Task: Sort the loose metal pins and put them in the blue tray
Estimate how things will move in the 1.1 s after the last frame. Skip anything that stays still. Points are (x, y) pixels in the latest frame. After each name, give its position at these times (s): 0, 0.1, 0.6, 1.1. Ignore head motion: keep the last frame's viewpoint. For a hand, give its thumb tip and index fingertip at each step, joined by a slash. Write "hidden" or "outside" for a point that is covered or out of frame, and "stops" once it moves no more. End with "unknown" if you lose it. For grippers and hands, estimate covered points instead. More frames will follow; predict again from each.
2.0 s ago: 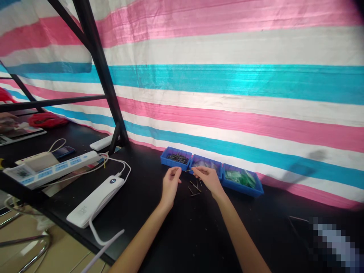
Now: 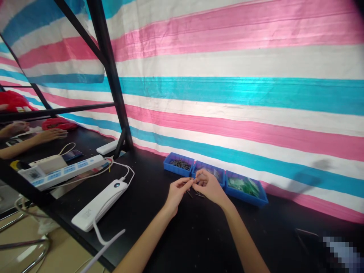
right hand: (194, 186)/(196, 179) (194, 186)/(194, 178) (194, 179)/(192, 181) (195, 176)/(193, 176)

